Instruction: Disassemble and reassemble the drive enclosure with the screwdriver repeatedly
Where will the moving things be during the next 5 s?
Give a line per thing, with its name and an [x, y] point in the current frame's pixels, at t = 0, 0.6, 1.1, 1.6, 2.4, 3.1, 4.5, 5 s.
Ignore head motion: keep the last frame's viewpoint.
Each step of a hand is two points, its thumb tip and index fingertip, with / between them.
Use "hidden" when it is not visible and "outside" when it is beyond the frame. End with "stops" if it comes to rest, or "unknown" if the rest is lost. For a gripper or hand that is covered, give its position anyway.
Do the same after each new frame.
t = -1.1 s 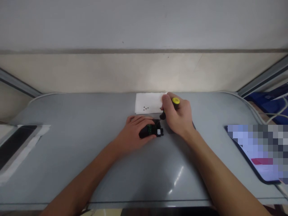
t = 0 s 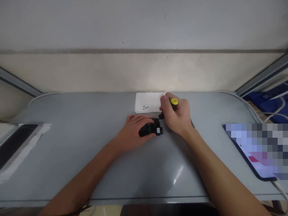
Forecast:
right hand: [159, 96]/[165, 111] [159, 96]/[166, 111] [160, 93]/[167, 109] [162, 87]/[159, 91] [175, 83]/[170, 97] [178, 81]/[164, 91] [177, 84]/[174, 97] [177, 84]/[171, 96]

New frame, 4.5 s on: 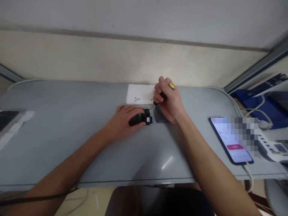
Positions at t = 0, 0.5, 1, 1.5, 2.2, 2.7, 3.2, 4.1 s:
right hand: [163, 73]/[163, 88] [163, 73]/[160, 87] [161, 74]/[160, 84] [160, 75]/[160, 85] [165, 73]/[161, 86] [163, 75]/[160, 82] [164, 75]/[160, 86] [160, 77]/[157, 88]

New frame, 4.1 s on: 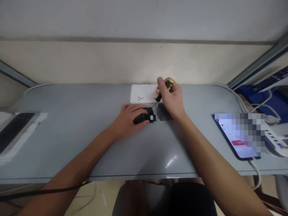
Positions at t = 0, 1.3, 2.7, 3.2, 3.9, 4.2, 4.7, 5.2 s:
black and yellow screwdriver: [162, 94] [156, 95] [153, 98] [153, 99] [153, 99] [153, 98] [141, 95] [144, 96]
left hand: [148, 120]/[148, 116] [136, 109]/[138, 109] [132, 107]/[136, 108] [133, 108]/[137, 110] stops
right hand: [161, 75]/[159, 86] [167, 78]/[159, 92] [158, 80]/[156, 94] [159, 80]/[157, 94] [161, 80]/[158, 95] [158, 81]/[158, 94] [134, 78]/[144, 90] [140, 79]/[145, 91]

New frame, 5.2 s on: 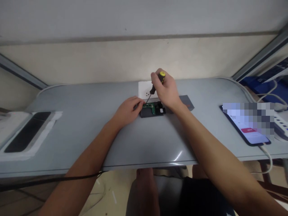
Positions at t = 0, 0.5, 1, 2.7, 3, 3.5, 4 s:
black and yellow screwdriver: [154, 88] [155, 87] [154, 89] [152, 83] [156, 86] [157, 84] [188, 65]
right hand: [151, 71]/[155, 83] [151, 66]/[151, 71] [154, 65]/[155, 76] [160, 60]/[146, 72] [155, 62]/[157, 76] [151, 67]/[154, 76] [181, 53]/[175, 53]

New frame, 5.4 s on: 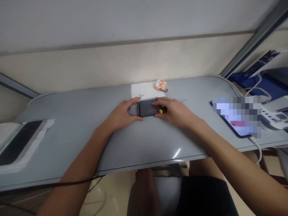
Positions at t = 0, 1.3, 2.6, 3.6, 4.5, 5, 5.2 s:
black and yellow screwdriver: [166, 109] [162, 90] [156, 94] stops
enclosure base with green circuit board: [140, 109] [147, 108] [144, 108] stops
dark gray enclosure cover: [152, 107] [146, 104] [141, 100] [144, 100] stops
left hand: [143, 119]/[141, 99] [142, 112]/[142, 103] [128, 105]/[131, 104] [131, 106]/[133, 103] [129, 105]/[132, 105] [131, 105]/[132, 105] [132, 104]/[132, 104]
right hand: [156, 115]/[152, 106] [172, 77]/[162, 89] [168, 77]/[160, 90] [167, 76]/[159, 89] [166, 77]/[158, 90] [167, 75]/[157, 90] [166, 74]/[157, 89]

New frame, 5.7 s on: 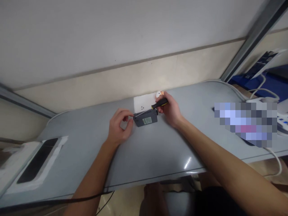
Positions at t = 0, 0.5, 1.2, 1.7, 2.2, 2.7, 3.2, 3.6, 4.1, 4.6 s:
black and yellow screwdriver: [155, 106] [155, 105] [155, 106] [155, 106] [157, 105] [159, 103] [160, 101] [161, 100] stops
right hand: [164, 89]/[158, 102] [165, 89]/[159, 101] [164, 90]/[158, 103] [164, 91]/[159, 102] [166, 89]/[161, 101] [165, 91]/[160, 102] [168, 90]/[161, 99] [171, 88]/[163, 97] stops

